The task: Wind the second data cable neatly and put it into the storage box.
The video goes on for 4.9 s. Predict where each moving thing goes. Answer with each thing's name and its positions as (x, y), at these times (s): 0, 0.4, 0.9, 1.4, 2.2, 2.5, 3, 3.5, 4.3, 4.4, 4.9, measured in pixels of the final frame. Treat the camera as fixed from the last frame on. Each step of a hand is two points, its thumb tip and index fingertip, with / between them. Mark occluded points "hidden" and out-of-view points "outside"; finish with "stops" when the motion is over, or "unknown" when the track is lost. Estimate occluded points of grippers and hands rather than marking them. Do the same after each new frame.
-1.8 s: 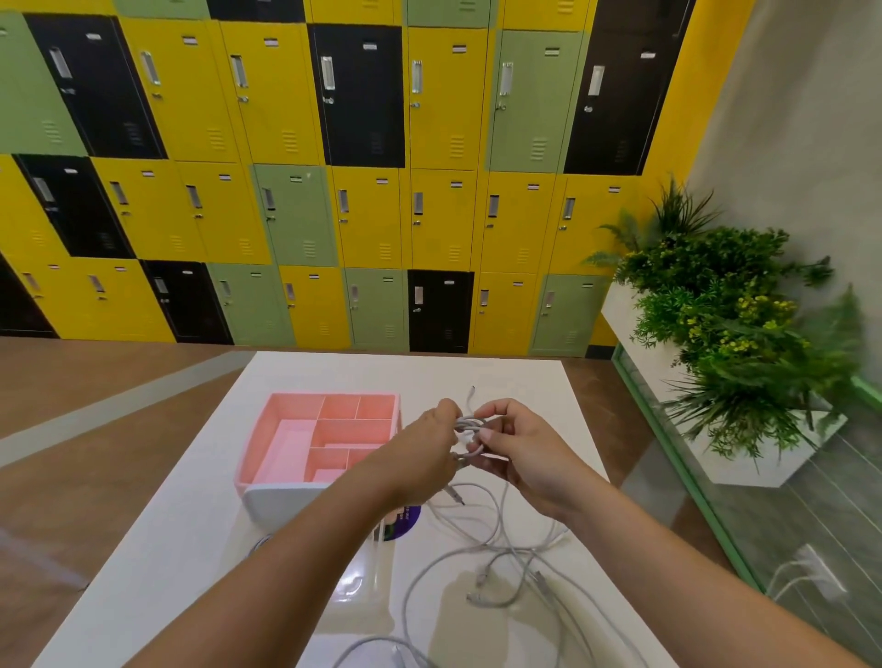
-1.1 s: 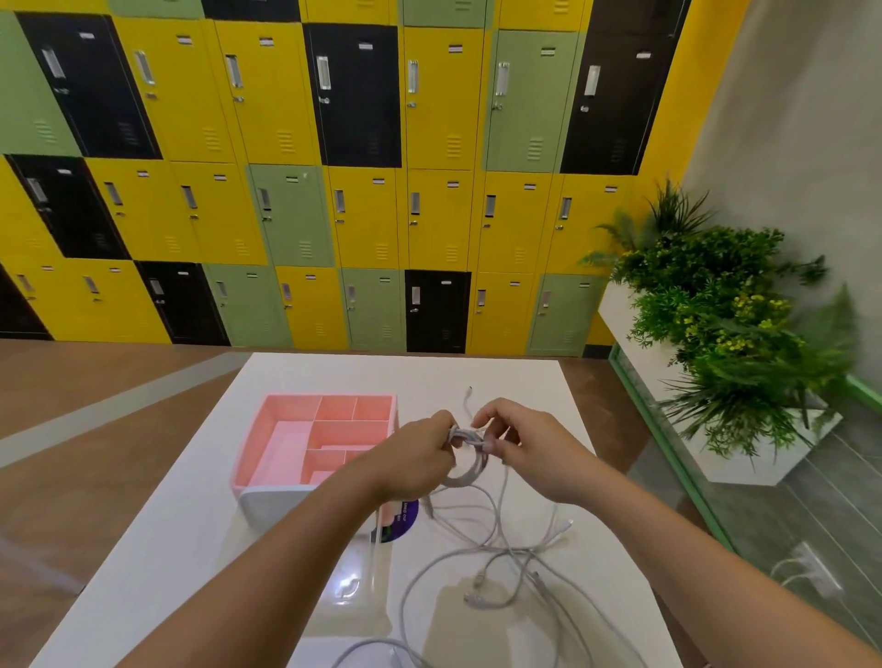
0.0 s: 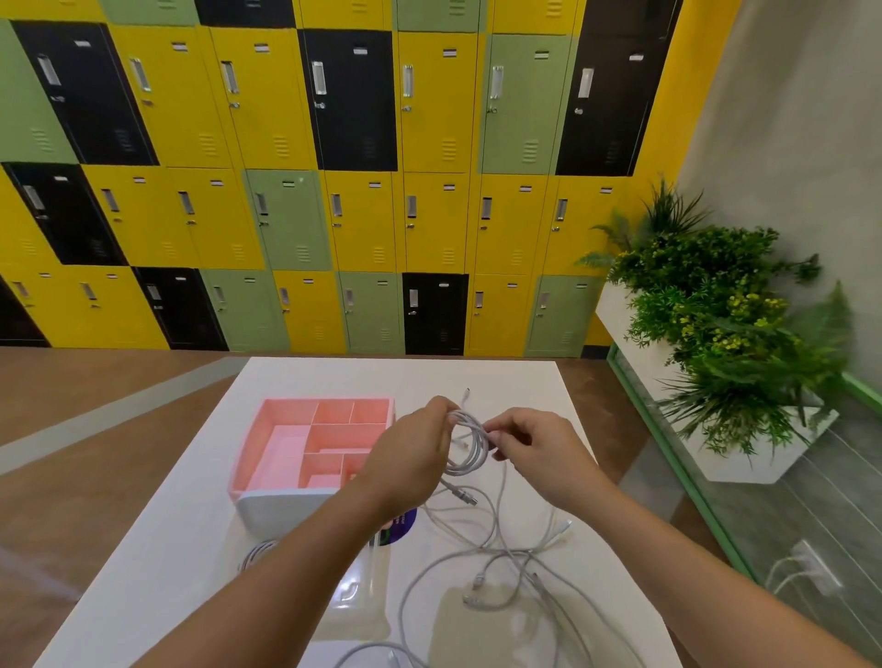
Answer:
coiled white data cable: (466, 443) (467, 447) (475, 458) (472, 466) (470, 440) (465, 441) (474, 446) (469, 450) (475, 445) (474, 443) (470, 439)
left hand: (454, 410)/(459, 415) (460, 413)/(468, 419) (475, 435)/(485, 416) (461, 444)/(476, 428) (462, 421)/(464, 421) (461, 411)/(470, 405) (482, 429)/(480, 429) (470, 415)/(468, 446) (459, 406)/(462, 442) (456, 404)/(454, 441) (451, 402)/(475, 423)
right hand: (489, 432)/(481, 433) (471, 444)/(482, 443) (487, 442)/(486, 446) (494, 435)/(488, 429) (478, 437)/(476, 411) (476, 436)/(476, 408) (481, 440)/(479, 415) (476, 440)/(467, 417) (484, 457)/(461, 444) (486, 447)/(461, 441) (479, 432)/(453, 439)

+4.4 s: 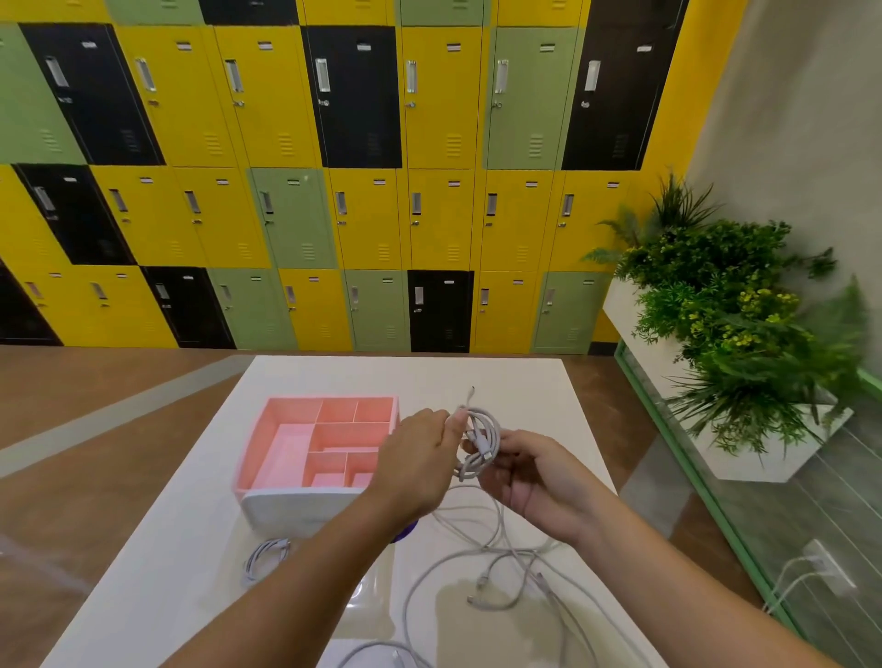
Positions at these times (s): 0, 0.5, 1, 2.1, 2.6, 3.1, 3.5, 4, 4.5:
coiled white data cable: (477, 443) (473, 439) (466, 449) (465, 461) (414, 473) (337, 478) (302, 466) (283, 477) (281, 474)
left hand: (459, 404)/(457, 441) (454, 402)/(478, 423) (464, 441)/(471, 401) (458, 428)/(466, 436) (408, 437)/(415, 453) (334, 446)/(348, 459) (294, 438)/(309, 446) (279, 451)/(287, 462) (281, 448)/(293, 432)
right hand: (489, 447)/(464, 441) (482, 432)/(455, 439) (481, 430)/(469, 429) (476, 447)/(479, 430) (418, 483)/(423, 449) (353, 478)/(347, 452) (322, 485)/(328, 461) (300, 486)/(290, 451) (301, 484)/(287, 449)

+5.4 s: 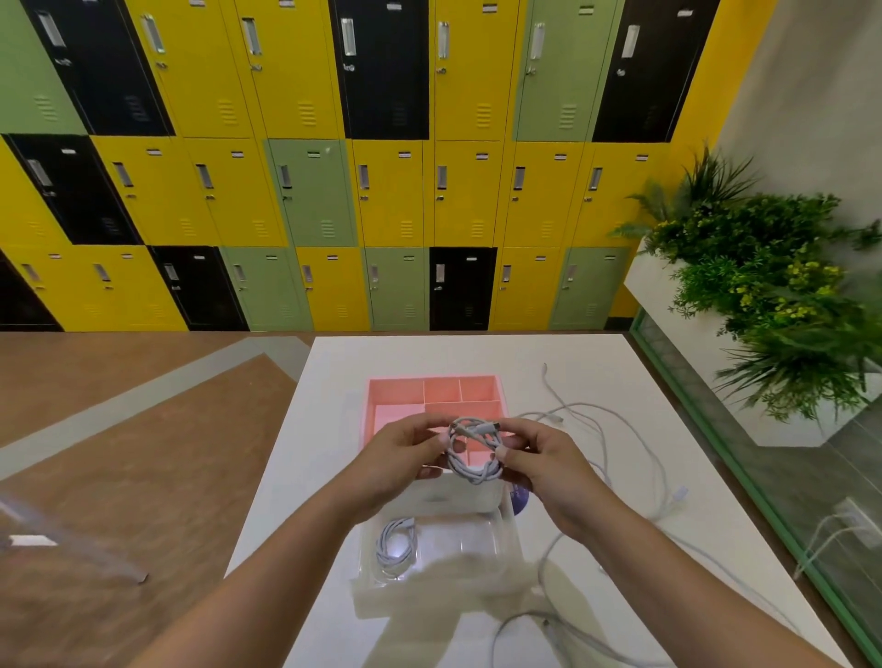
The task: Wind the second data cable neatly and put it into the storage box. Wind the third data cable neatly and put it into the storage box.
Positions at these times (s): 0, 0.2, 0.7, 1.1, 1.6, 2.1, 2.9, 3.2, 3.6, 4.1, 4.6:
coiled white data cable: (474, 450) (469, 461) (468, 465) (455, 476) (422, 530) (397, 538) (391, 542) (393, 539) (399, 537) stops
left hand: (448, 434)/(465, 423) (444, 446)/(463, 431) (453, 452)/(461, 444) (441, 456)/(446, 454) (370, 508)/(376, 500) (372, 558)/(377, 533) (382, 540)/(378, 522) (381, 542)/(376, 519) (390, 550)/(392, 530) (390, 541)/(382, 536) (398, 564)/(402, 548)
right hand: (496, 454)/(480, 425) (487, 464)/(475, 428) (482, 445)/(479, 440) (471, 458)/(478, 456) (435, 527)/(435, 517) (410, 538)/(413, 527) (398, 534)/(390, 525) (407, 531)/(400, 513) (434, 555)/(431, 524) (446, 567)/(437, 536) (482, 547)/(472, 535)

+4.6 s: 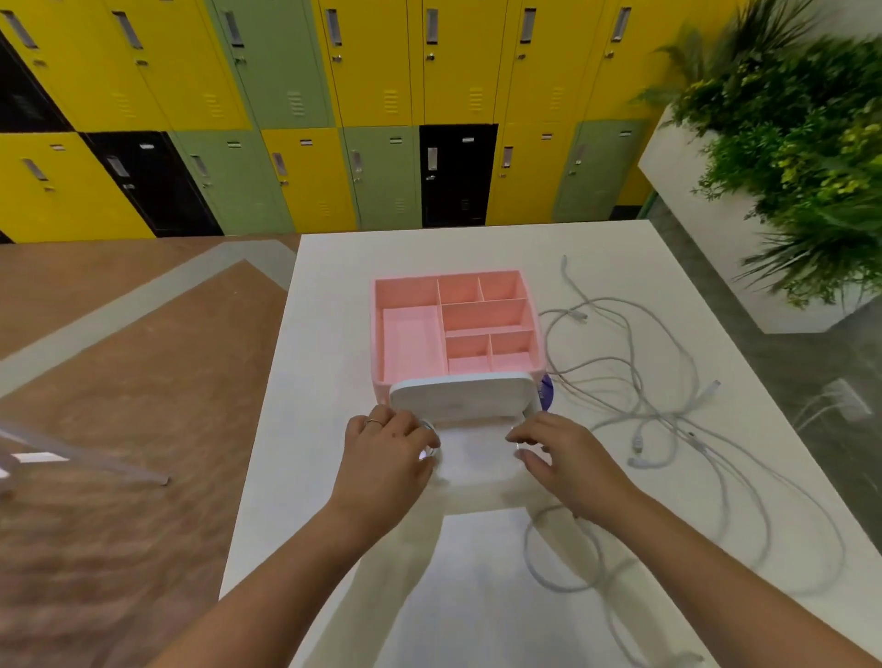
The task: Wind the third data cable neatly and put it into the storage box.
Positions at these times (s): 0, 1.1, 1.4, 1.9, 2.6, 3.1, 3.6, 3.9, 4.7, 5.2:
long light grey data cable: (627, 417) (762, 551) (880, 538) outside outside outside outside outside outside outside
left hand: (429, 473)/(432, 458) (675, 575)/(663, 547) (757, 564)/(707, 489) (776, 457)/(756, 485) outside (834, 345)/(844, 362) outside outside (810, 300)/(809, 242) outside
right hand: (518, 453)/(506, 441) (718, 538)/(708, 537) (755, 473)/(754, 459) (821, 387)/(835, 382) (842, 395)/(791, 374) outside outside outside (877, 396)/(817, 378) outside

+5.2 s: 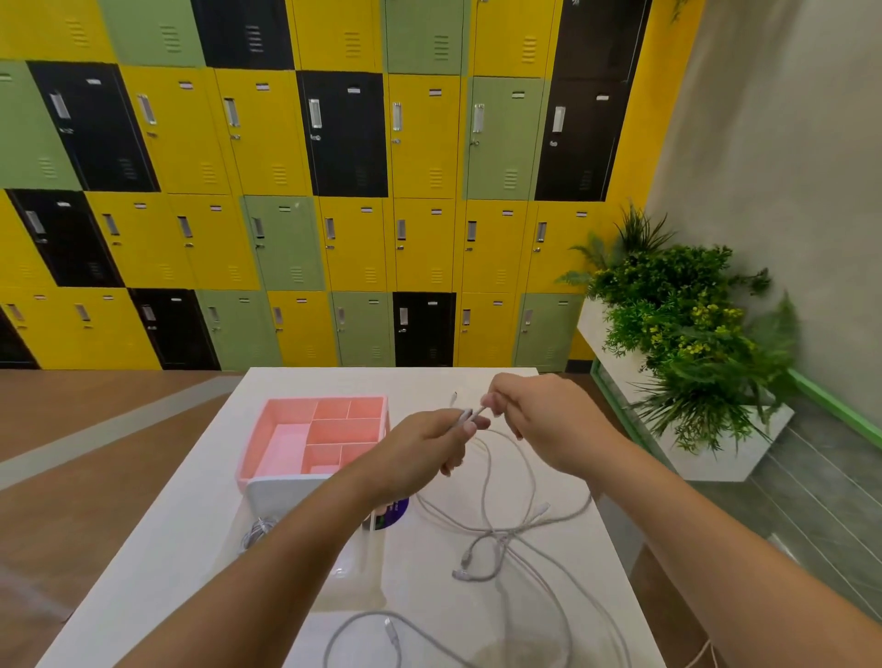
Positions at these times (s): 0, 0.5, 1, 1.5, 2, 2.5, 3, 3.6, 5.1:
long light grey data cable: (480, 412) (495, 391) (483, 394) (446, 417) (459, 434) (469, 442) (472, 426) (453, 409) (473, 467)
left hand: (472, 416)/(490, 423) (476, 410)/(482, 458) (462, 389)/(492, 408) (453, 393)/(477, 373) (474, 449)/(494, 444) (469, 459)/(503, 452) (472, 429)/(458, 480) (458, 393)/(473, 373) (474, 429)/(488, 455)
right hand: (494, 388)/(490, 405) (514, 373)/(508, 383) (504, 392)/(501, 407) (453, 469)/(450, 485) (479, 426)/(484, 439) (477, 410)/(482, 430) (498, 391)/(499, 404) (462, 445)/(456, 473) (495, 441)/(469, 439)

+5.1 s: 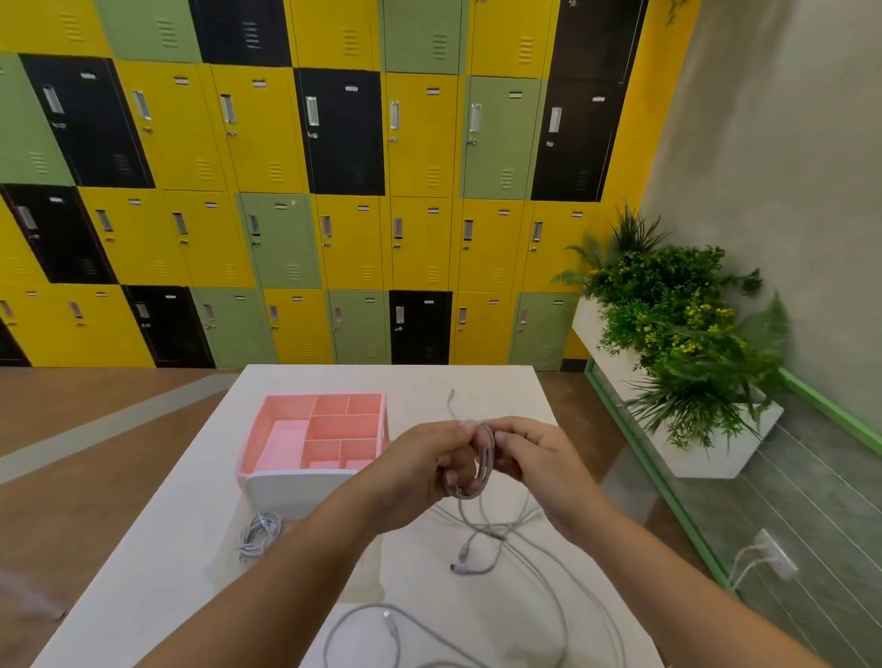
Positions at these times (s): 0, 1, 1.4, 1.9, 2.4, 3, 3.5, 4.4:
long light grey data cable: (474, 460) (480, 446) (483, 434) (488, 450) (483, 453) (475, 436) (461, 447) (467, 440)
left hand: (475, 422)/(489, 448) (471, 415)/(478, 439) (477, 411)/(491, 432) (479, 425)/(471, 448) (470, 435)/(468, 457) (463, 435)/(467, 441) (459, 416)/(466, 448) (450, 392)/(463, 434)
right hand: (495, 435)/(470, 433) (476, 454)/(494, 412) (484, 437)/(504, 403) (495, 439)/(483, 419) (487, 445)/(490, 450) (493, 444)/(487, 442) (466, 456)/(469, 467) (493, 425)/(486, 430)

